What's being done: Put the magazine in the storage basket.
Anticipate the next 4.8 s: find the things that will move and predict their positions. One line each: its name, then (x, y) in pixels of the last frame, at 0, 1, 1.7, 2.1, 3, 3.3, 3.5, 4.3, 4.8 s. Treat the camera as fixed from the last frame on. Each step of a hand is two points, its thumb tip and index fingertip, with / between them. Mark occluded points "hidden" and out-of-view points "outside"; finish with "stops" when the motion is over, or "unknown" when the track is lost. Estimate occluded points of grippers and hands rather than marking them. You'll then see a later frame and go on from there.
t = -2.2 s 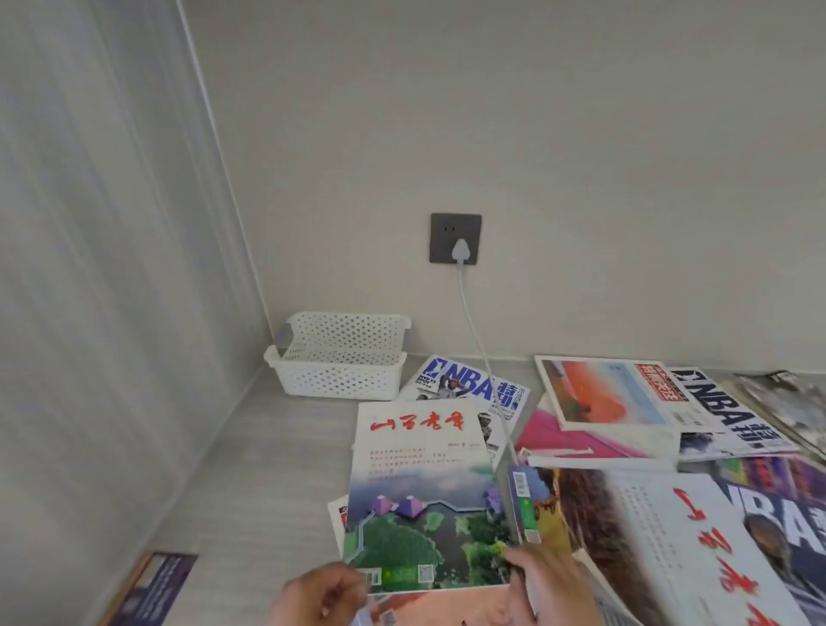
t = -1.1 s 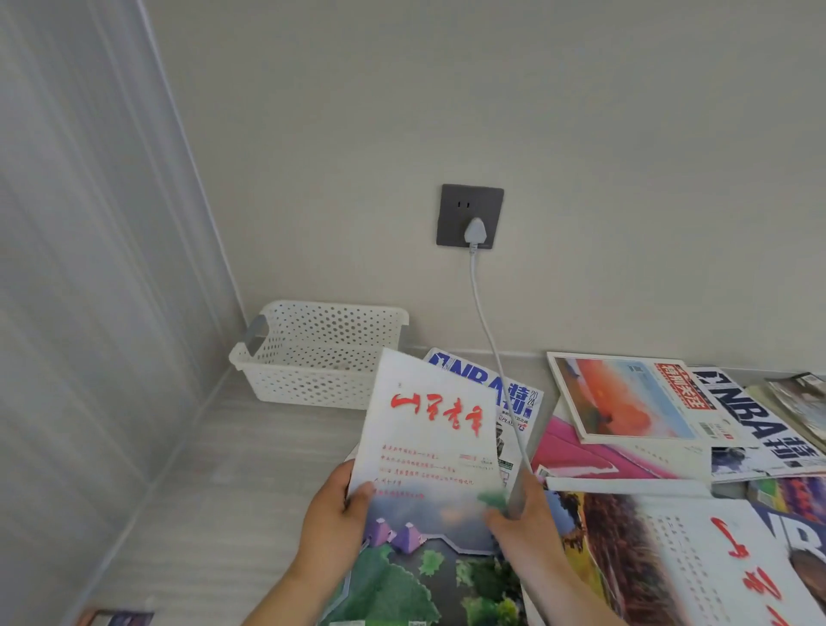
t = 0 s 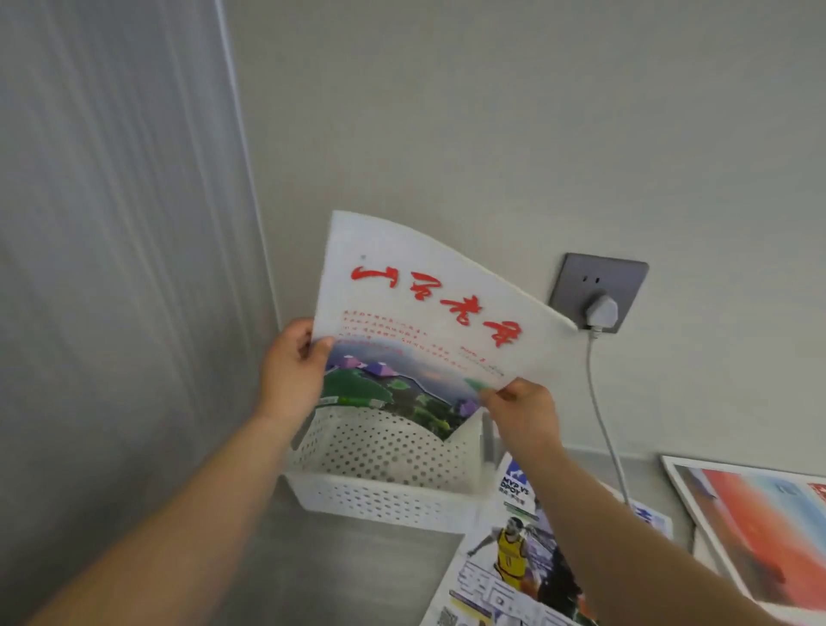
magazine with green lotus pond cover: (416, 338) (414, 355) (397, 272) stops
Special Focus magazine with pink field cover: hidden hidden hidden outside outside outside (509, 544) (392, 379) (401, 370)
left hand: (326, 332)/(329, 319) (334, 371)/(329, 377) (338, 413)/(322, 384) outside outside outside (389, 539)/(419, 515) (324, 366)/(333, 355) (341, 349)/(341, 330)
right hand: (479, 391)/(474, 396) (480, 383)/(472, 406) (497, 422)/(505, 408) outside outside outside (624, 585)/(639, 606) (452, 395)/(444, 407) (448, 388)/(454, 357)

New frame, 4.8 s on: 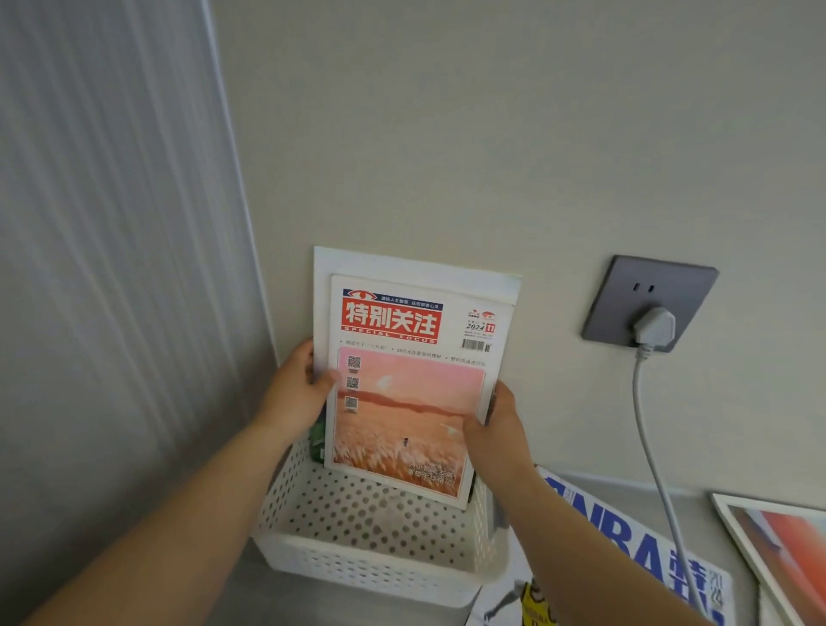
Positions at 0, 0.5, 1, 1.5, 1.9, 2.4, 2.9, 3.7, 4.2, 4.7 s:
white NBA magazine: (613, 561) (613, 561) (613, 561) outside outside outside outside (445, 370) (390, 360) (399, 390)
left hand: (341, 365)/(341, 342) (338, 372)/(322, 345) (382, 490)/(400, 466) outside outside/(444, 625) outside outside (295, 404)/(271, 356) (276, 361)/(266, 337) (311, 385)/(306, 369)
right hand: (465, 413)/(472, 376) (448, 416)/(473, 369) (578, 548)/(560, 504) outside outside outside outside (602, 455)/(587, 408) (478, 415)/(471, 398) (484, 428)/(472, 415)

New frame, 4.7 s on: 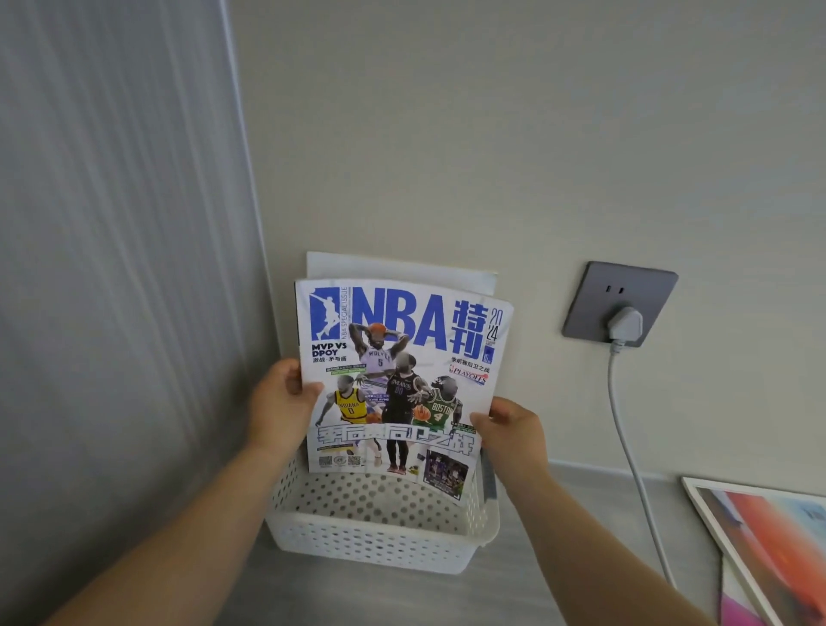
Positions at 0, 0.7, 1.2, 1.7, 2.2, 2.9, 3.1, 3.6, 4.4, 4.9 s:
white NBA magazine: (398, 385) (397, 375) (375, 363) (375, 363) (375, 363) (375, 363) (375, 363) (375, 363) (375, 363) hidden
magazine with autumn forest cover: outside outside outside outside outside outside outside (575, 427) (404, 389) (401, 383)
left hand: (317, 381)/(311, 366) (336, 378)/(331, 352) (381, 494)/(400, 473) outside outside outside outside (422, 496)/(428, 477) (315, 414)/(321, 407) (329, 397)/(327, 359)
right hand: (475, 417)/(465, 406) (461, 402)/(476, 373) (609, 608)/(594, 558) outside outside outside outside (795, 427)/(758, 399) (483, 355)/(473, 345) (468, 386)/(477, 356)

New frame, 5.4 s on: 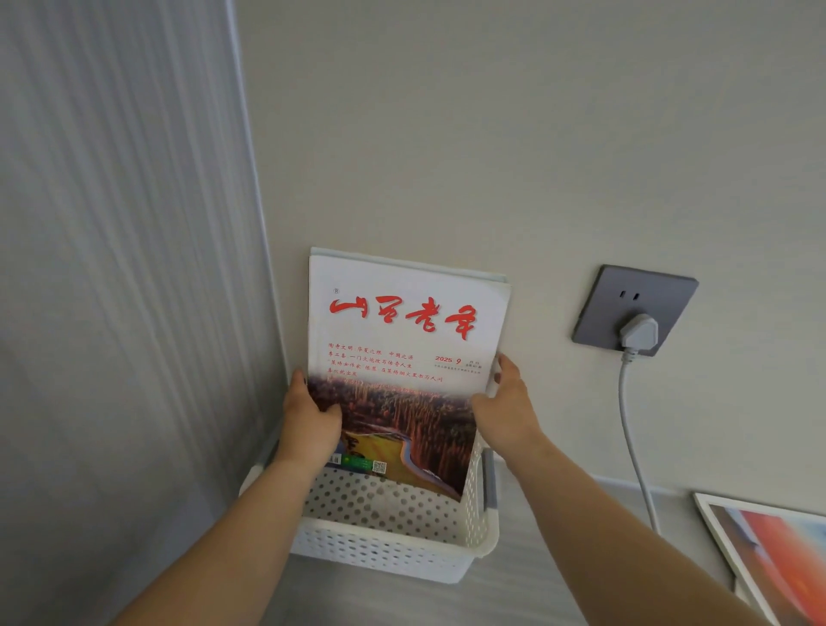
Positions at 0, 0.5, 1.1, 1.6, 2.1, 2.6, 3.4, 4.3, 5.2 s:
magazine with autumn forest cover: outside outside outside outside outside (451, 406) (409, 392) (396, 377) (382, 371)
left hand: (334, 404)/(322, 367) outside outside outside outside (299, 472)/(298, 426) (315, 397)/(316, 385) (331, 407)/(328, 371) outside
right hand: (473, 397)/(488, 351) outside/(720, 571) outside outside outside (635, 430)/(604, 377) (502, 393)/(495, 381) (467, 410)/(482, 372) outside

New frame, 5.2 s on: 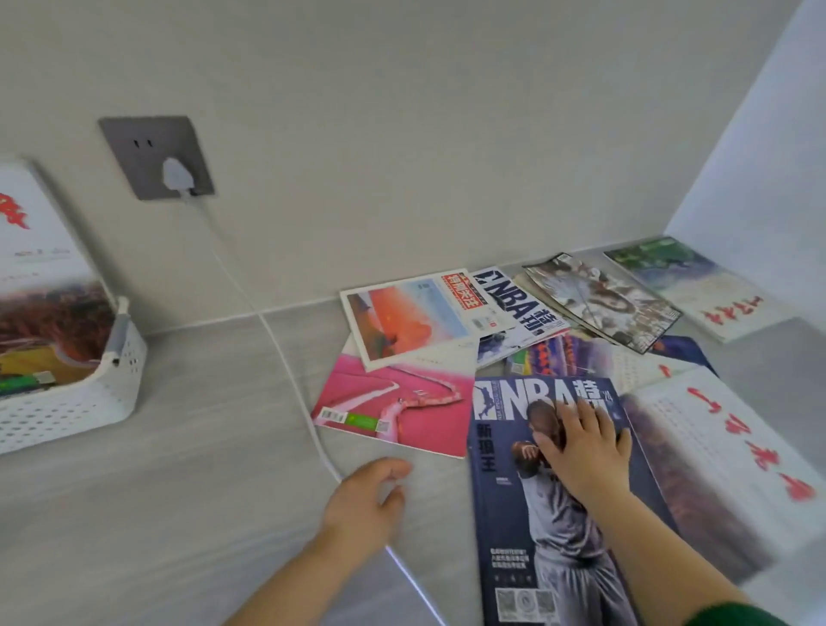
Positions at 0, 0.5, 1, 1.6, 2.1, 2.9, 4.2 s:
dark blue NBA magazine: (561, 503) (548, 503) (562, 513) (600, 477) (475, 347) outside (63, 299)
left hand: (395, 485)/(408, 463) (484, 504)/(464, 474) (490, 513)/(496, 492) (504, 509)/(475, 457) (386, 446)/(392, 419) outside outside
right hand: (538, 426)/(558, 394) (544, 428)/(590, 395) (612, 447)/(646, 422) (642, 392)/(639, 400) (550, 257)/(536, 229) outside (51, 258)/(75, 226)

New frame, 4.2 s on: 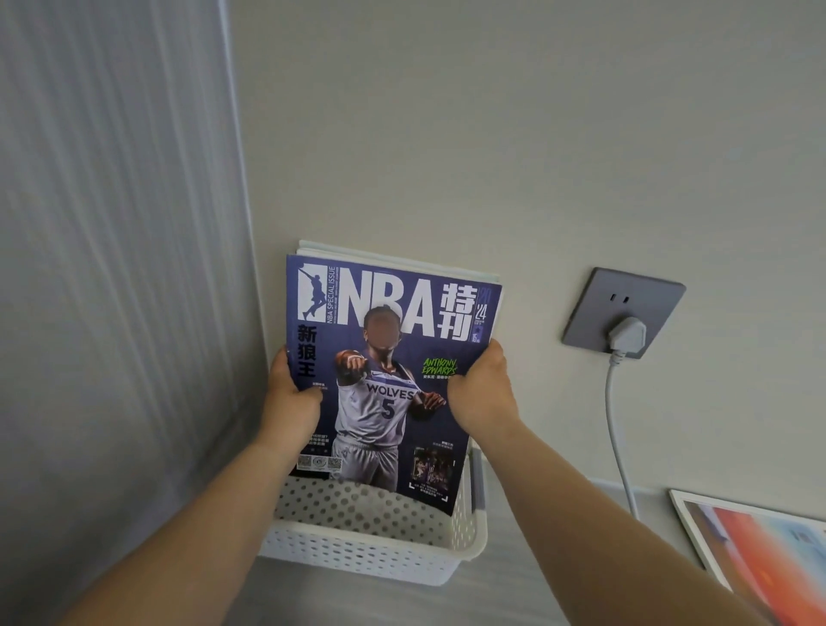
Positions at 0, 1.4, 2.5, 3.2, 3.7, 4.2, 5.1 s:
dark blue NBA magazine: (385, 381) (362, 384) stops
Special Focus magazine with orange and blue cover: hidden outside outside outside outside (449, 406) (381, 395)
left hand: (316, 389)/(313, 337) outside outside outside outside (336, 425)/(343, 408) (320, 404)/(317, 359)
right hand: (454, 374)/(475, 343) outside outside outside outside (597, 418)/(569, 370) (458, 406)/(498, 361)

